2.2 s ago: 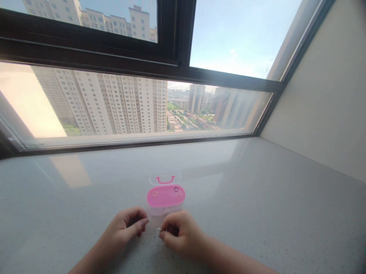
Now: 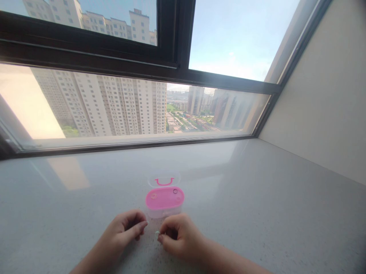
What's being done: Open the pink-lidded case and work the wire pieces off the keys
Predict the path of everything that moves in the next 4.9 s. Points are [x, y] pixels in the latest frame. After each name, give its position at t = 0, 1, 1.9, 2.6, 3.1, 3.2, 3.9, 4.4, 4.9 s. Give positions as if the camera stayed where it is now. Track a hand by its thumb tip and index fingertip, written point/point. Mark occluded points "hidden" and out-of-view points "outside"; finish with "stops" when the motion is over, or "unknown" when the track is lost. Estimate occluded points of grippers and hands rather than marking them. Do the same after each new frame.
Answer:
left hand: [148, 223]/[145, 232] [148, 223]/[146, 232] [148, 221]/[145, 231] [146, 219]/[144, 223] [146, 218]/[143, 225] [146, 219]/[143, 226] stops

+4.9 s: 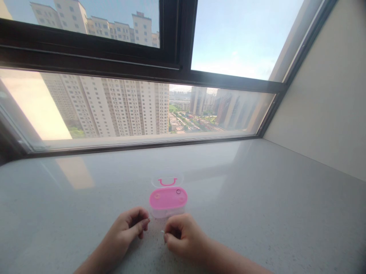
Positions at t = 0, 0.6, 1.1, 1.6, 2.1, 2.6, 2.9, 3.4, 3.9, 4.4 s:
small silver wire ring: [163, 232] [163, 230] [164, 230] [165, 229] [167, 230] [167, 233] [165, 233] [166, 236] [163, 232] [160, 226]
left hand: [150, 221]/[147, 227] [150, 220]/[147, 227] [150, 220]/[148, 226] [150, 220]/[148, 226] [149, 222]/[150, 224] [150, 224]/[149, 229] [157, 230]/[157, 237] [159, 242]/[165, 244] [156, 239]/[163, 242] [153, 231]/[159, 230]
right hand: [168, 241]/[168, 246] [167, 238]/[166, 245] [167, 236]/[168, 242] [169, 233]/[168, 239] [171, 234]/[167, 239] [169, 235]/[169, 241] [168, 237]/[167, 242] [167, 240]/[165, 247] [167, 242]/[159, 247] [164, 245]/[151, 230]

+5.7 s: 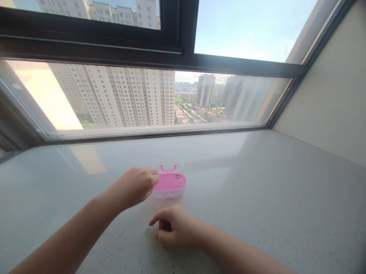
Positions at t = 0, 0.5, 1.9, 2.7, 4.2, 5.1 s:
left hand: [151, 183]/[151, 190] [153, 183]/[151, 193] [146, 160]/[147, 161] [160, 174]/[158, 165] [152, 175]/[159, 171] [160, 181]/[160, 178]
right hand: [161, 236]/[150, 230] [160, 239]/[149, 235] [173, 201]/[168, 195] [183, 172]/[182, 166] [190, 172]/[185, 171] [169, 202]/[169, 179]

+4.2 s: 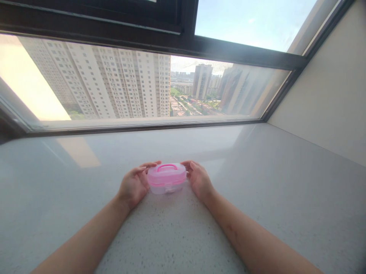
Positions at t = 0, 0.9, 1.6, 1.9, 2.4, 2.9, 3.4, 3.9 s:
clear plastic case with pink tray and handle: [167, 179] [167, 180] [198, 159] [209, 156] stops
left hand: [149, 169]/[156, 165] [157, 175]/[157, 172] [143, 162]/[143, 159] [133, 158]/[135, 160] [144, 171]/[140, 184] [154, 193]/[144, 206] [155, 190]/[147, 205] [153, 189]/[149, 205]
right hand: [188, 166]/[183, 165] [167, 195]/[166, 172] [194, 164]/[197, 151] [203, 158]/[223, 146] [162, 193]/[164, 190] [163, 185]/[173, 194] [163, 184]/[172, 193] [165, 182]/[171, 193]

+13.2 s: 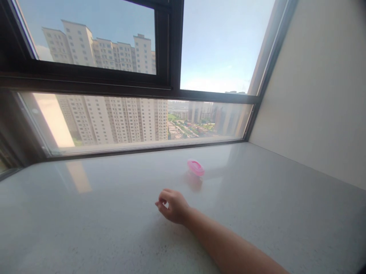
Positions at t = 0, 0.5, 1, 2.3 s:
clear plastic case with pink tray and handle: [196, 170] [196, 170] [168, 181] [158, 194]
right hand: [159, 204]/[160, 205] [190, 175]/[195, 161] [172, 191]/[167, 175] [160, 209]/[156, 190]

